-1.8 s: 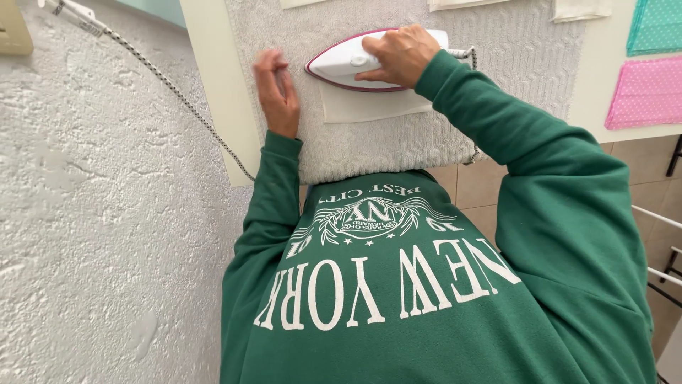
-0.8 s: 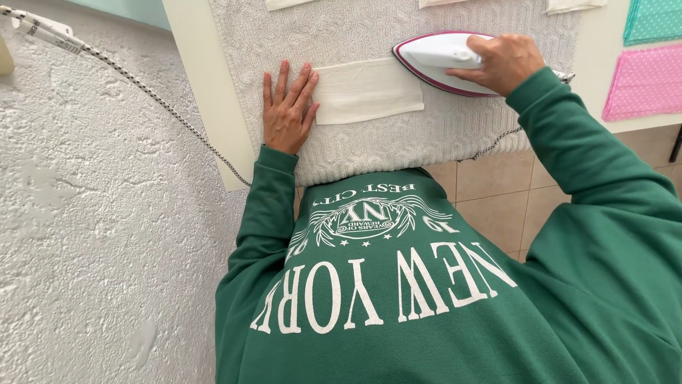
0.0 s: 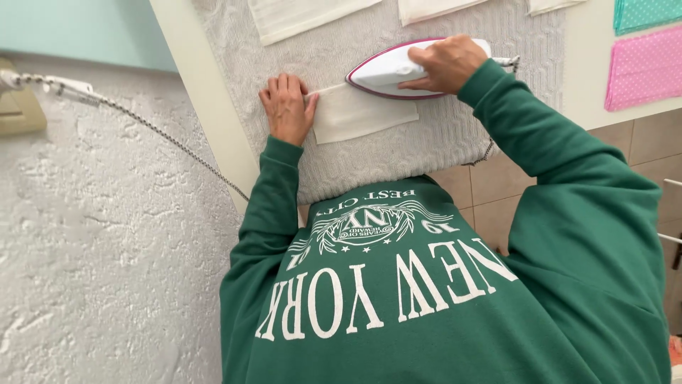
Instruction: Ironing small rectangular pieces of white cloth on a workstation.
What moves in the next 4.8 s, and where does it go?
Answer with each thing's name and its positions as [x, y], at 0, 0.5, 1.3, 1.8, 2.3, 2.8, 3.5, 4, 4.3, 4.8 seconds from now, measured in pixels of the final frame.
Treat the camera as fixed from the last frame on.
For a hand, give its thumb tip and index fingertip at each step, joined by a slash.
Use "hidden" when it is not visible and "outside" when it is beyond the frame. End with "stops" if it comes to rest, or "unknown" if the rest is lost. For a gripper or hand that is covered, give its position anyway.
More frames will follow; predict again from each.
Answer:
white and magenta iron: [416, 69] [403, 66] [388, 76] [359, 87] [425, 87] [478, 83] [456, 70] stops
white rectangular cloth piece: [362, 110] [363, 107] [361, 116] [361, 116] [361, 116] [361, 116] outside outside outside outside
white rectangular cloth piece: [554, 4] [554, 4] [554, 4] [554, 4] [554, 4] [554, 4] [554, 4] [554, 4] [554, 4] outside
left hand: [316, 93]/[303, 91] [316, 95]/[307, 97] [306, 93]/[298, 81] [277, 96]/[279, 81] [312, 101]/[295, 94] [309, 102]/[301, 102] outside outside outside outside
right hand: [402, 79]/[424, 57] [388, 77]/[409, 55] [374, 86]/[392, 64] [345, 98]/[363, 78] [410, 92]/[436, 73] [454, 75]/[496, 55] outside outside outside outside

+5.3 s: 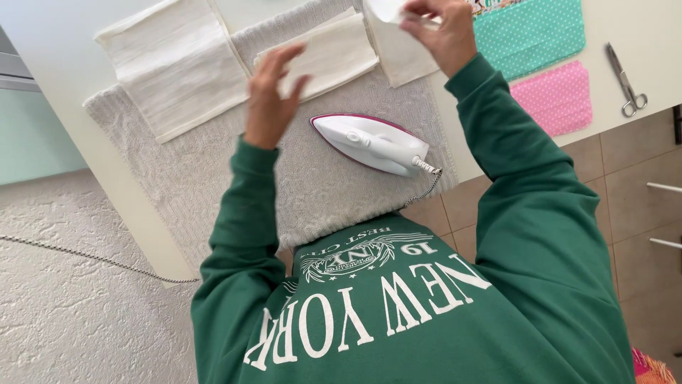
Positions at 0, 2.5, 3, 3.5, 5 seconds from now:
white and magenta iron: [373, 144] [373, 144] [373, 144] [373, 144] [242, 215]
white rectangular cloth piece: [392, 9] [215, 225] stops
left hand: [310, 76]/[301, 47] [254, 172]/[250, 158] [245, 173]/[243, 174] [232, 189]/[223, 186] [171, 224]/[154, 214]

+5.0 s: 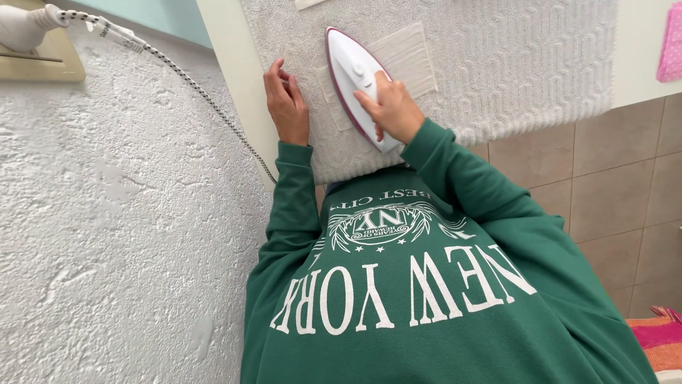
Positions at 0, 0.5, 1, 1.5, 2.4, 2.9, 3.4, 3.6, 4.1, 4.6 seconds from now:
white and magenta iron: [364, 89] [340, 96] [404, 75] [494, 59] [577, 25] stops
white rectangular cloth piece: [392, 66] [392, 66] [392, 66] [392, 66] [418, 62] [437, 61] [428, 52] stops
left hand: [293, 79]/[284, 58] [285, 90]/[281, 73] [354, 90]/[335, 60] [355, 75]/[338, 46] [360, 64]/[351, 40] [370, 74]/[362, 55] [364, 50]/[361, 34] [365, 47]/[362, 29] [362, 45]/[363, 41] [351, 53]/[360, 43]
right hand: [357, 96]/[368, 92] [332, 106]/[349, 103] [399, 78]/[410, 75] [499, 58]/[505, 52] [415, 42]/[412, 24] [475, 35]/[475, 27] [465, 13]/[466, 9] [465, 13]/[466, 4] [470, 9]/[473, 8] [472, 11]/[472, 10]

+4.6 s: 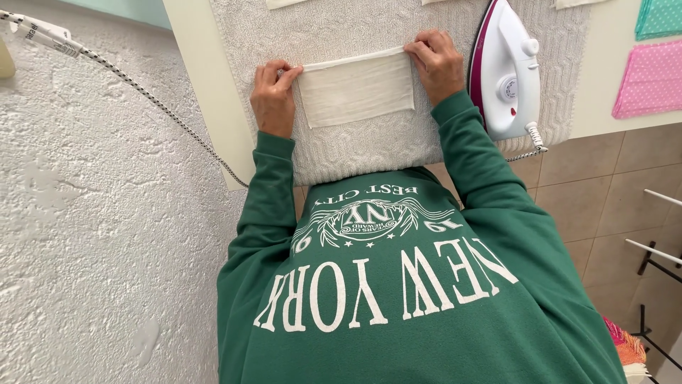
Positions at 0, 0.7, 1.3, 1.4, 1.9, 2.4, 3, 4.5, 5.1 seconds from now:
white and magenta iron: [505, 71] [505, 71] [505, 71] [505, 71] [500, 73] [471, 70] [456, 58] [426, 47] [414, 49]
left hand: [289, 77]/[298, 68] [394, 86]/[391, 52] [393, 87]/[393, 55] [393, 87]/[392, 55] [390, 88]/[389, 56] [391, 87]/[392, 55] [350, 68]/[359, 49] [326, 72]/[330, 59] [298, 78]/[300, 67]
right hand: [410, 47]/[408, 47] [408, 49]/[406, 48] [415, 63]/[405, 47] [416, 64]/[405, 47] [503, 69]/[524, 50] [458, 75]/[479, 55] [447, 68]/[467, 45] [414, 63]/[430, 36] [400, 62]/[415, 36]

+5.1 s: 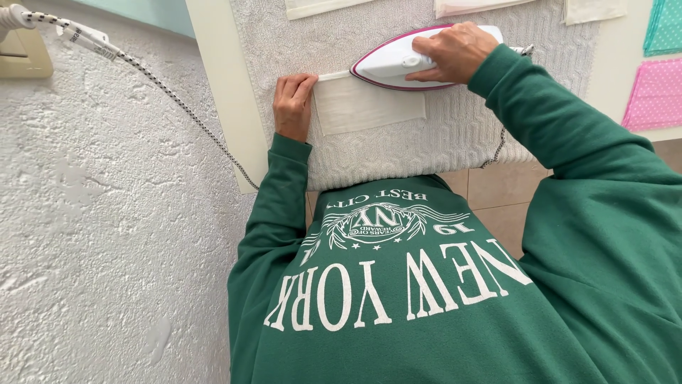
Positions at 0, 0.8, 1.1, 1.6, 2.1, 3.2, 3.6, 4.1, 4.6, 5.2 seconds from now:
white and magenta iron: [424, 59] [391, 62] [384, 60] [380, 65] [430, 60] [375, 101] [333, 106] [329, 112] [328, 111] [364, 101]
left hand: [311, 85]/[314, 75] [308, 85]/[315, 71] [293, 90]/[298, 71] [297, 89]/[306, 75] [302, 89]/[316, 77] [299, 94]/[312, 80] [291, 100]/[298, 87] [285, 108]/[289, 87] [285, 108]/[291, 86] [289, 103]/[312, 84]
right hand: [411, 72]/[425, 47] [379, 75]/[394, 52] [371, 74]/[385, 52] [364, 73]/[379, 50] [416, 64]/[437, 41] [377, 101]/[382, 72] [331, 98]/[342, 72] [329, 100]/[340, 77] [330, 99]/[341, 75] [366, 91]/[380, 66]

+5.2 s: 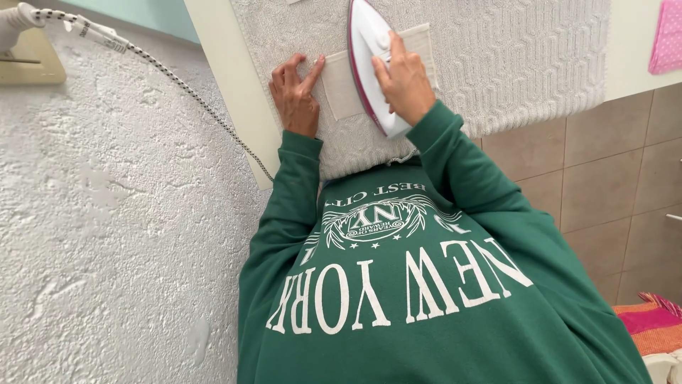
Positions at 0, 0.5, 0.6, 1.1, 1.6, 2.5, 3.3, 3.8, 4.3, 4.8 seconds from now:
white and magenta iron: [380, 67] [429, 53] [438, 51] [485, 53] [543, 47] stops
white rectangular cloth piece: [352, 81] [352, 81] [352, 81] [420, 51] [428, 63] [421, 40] [398, 72] [412, 63] [413, 52] [420, 44]
left hand: [299, 81]/[321, 58] [297, 81]/[321, 56] [297, 80]/[321, 55] [378, 40]/[379, 24] [406, 38]/[403, 33] [307, 46]/[290, 31] [344, 110]/[323, 98] [338, 61]/[329, 48] [330, 57]/[329, 43] [328, 56]/[333, 46]
right hand: [379, 58]/[391, 29] [429, 40]/[437, 23] [437, 38]/[445, 22] [478, 50]/[482, 34] [512, 48]/[557, 2] [482, 16]/[418, 14] [432, 85]/[444, 49] [433, 26]/[436, 5] [433, 23]/[433, 17] [438, 22]/[437, 21]

